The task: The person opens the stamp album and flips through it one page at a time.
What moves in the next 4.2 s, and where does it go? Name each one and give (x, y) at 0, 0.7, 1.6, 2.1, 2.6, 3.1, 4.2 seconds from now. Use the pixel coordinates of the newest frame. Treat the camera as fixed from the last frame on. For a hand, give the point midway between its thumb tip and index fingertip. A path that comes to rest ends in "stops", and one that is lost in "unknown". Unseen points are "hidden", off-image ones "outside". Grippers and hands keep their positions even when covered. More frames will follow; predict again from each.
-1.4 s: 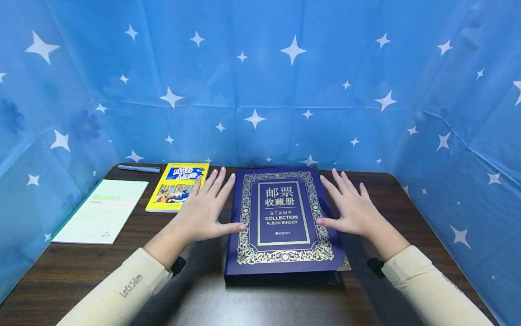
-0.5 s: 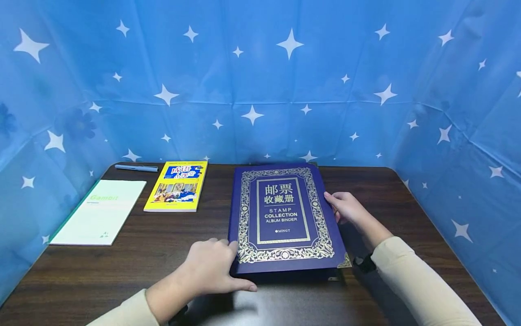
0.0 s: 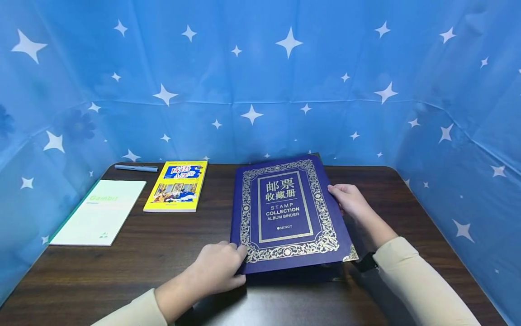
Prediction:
purple stamp album binder: (287, 216) (279, 224) (258, 227) (270, 229) (269, 231) stops
black page with blue and white stamps: hidden (311, 229) (311, 229) (311, 229) (311, 229) (311, 229) (321, 217)
left hand: (238, 259) (286, 180) (219, 180) (166, 208) unknown
right hand: (317, 189) (286, 146) (316, 222) (335, 224) (333, 224) (336, 201) (340, 199)

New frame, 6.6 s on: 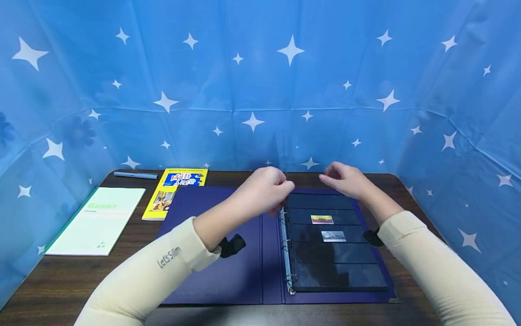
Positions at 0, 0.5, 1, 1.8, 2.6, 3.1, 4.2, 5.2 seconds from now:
black page with blue and white stamps: (279, 216) (268, 211) (247, 218) (236, 238) stops
black page with red-yellow and grey stamps: (331, 240) (331, 240) (331, 240) (329, 239) (329, 239) (333, 229) (311, 211) (277, 215)
left hand: (279, 192) (245, 198) (211, 216) (206, 246) (214, 258) (214, 257) (254, 188) (268, 190)
right hand: (311, 176) (331, 216) (330, 216) (334, 206) (342, 207) (342, 187) (308, 152) (326, 213)

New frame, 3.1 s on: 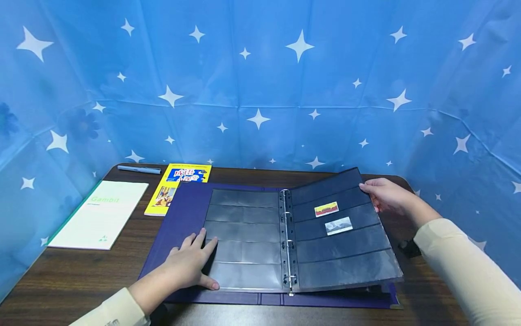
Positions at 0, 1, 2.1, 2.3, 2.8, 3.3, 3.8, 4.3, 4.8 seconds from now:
black page with red-yellow and grey stamps: (338, 231) (315, 213) (282, 216) (265, 214) (240, 236) (242, 242) stops
left hand: (216, 256) (258, 188) (273, 191) (243, 197) (195, 237) (201, 242) (213, 261) unknown
right hand: (348, 189) (314, 152) (330, 214) (330, 214) unknown

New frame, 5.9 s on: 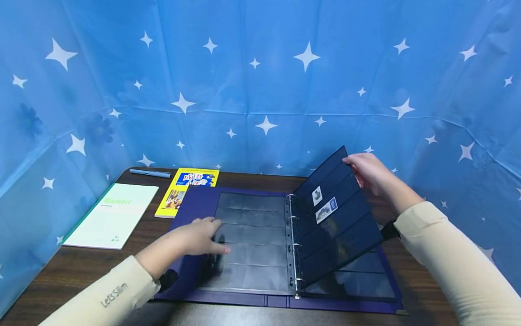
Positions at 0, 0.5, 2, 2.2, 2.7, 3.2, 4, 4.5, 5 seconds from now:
black page with two monochrome stamps: (335, 218) (309, 217) (253, 223) (249, 232) (245, 241) (249, 244) stops
black page with white and orange stamps: (357, 276) (357, 276) (357, 276) (357, 276) (357, 276) (357, 276) (339, 244) (342, 242) (342, 226)
left hand: (225, 230) (292, 189) (219, 209) (209, 221) (203, 245) (220, 253) stops
right hand: (335, 165) (306, 154) (336, 216) (336, 216) (340, 216) (338, 217) (349, 205) (352, 209) (343, 182)

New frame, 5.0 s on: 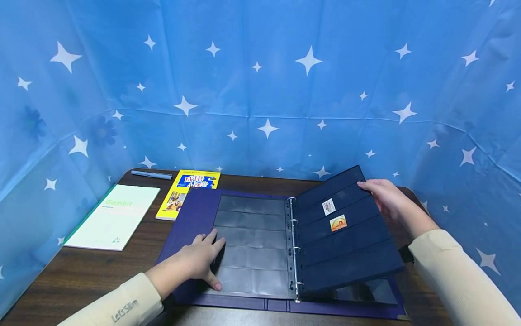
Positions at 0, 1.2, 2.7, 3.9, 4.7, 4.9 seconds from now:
black page with white and orange stamps: (343, 230) (310, 221) (260, 225) (250, 247) stops
black page with portrait and landscape stamps: (365, 292) (365, 292) (365, 292) (365, 292) (340, 251) (342, 249)
left hand: (221, 256) (312, 197) (232, 211) (226, 261) (225, 265) unknown
right hand: (344, 186) (304, 157) (338, 219) (339, 221) (340, 216) (348, 206)

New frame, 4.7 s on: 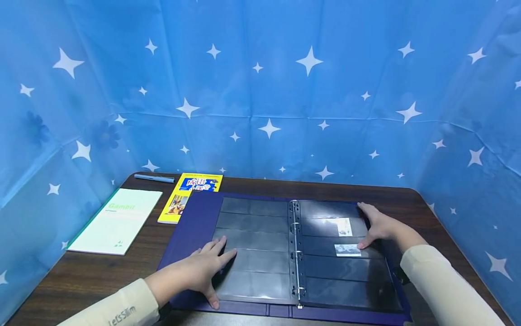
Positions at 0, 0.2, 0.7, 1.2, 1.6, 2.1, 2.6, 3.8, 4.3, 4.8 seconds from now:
black page with portrait and landscape stamps: (344, 254) (345, 252) (348, 248) (347, 238) (347, 230) (331, 221) (312, 223) (265, 226) (248, 246) (251, 249)
right hand: (344, 218) (352, 208) (356, 213) (352, 193) (347, 178) (331, 165) (305, 159) (320, 242) unknown

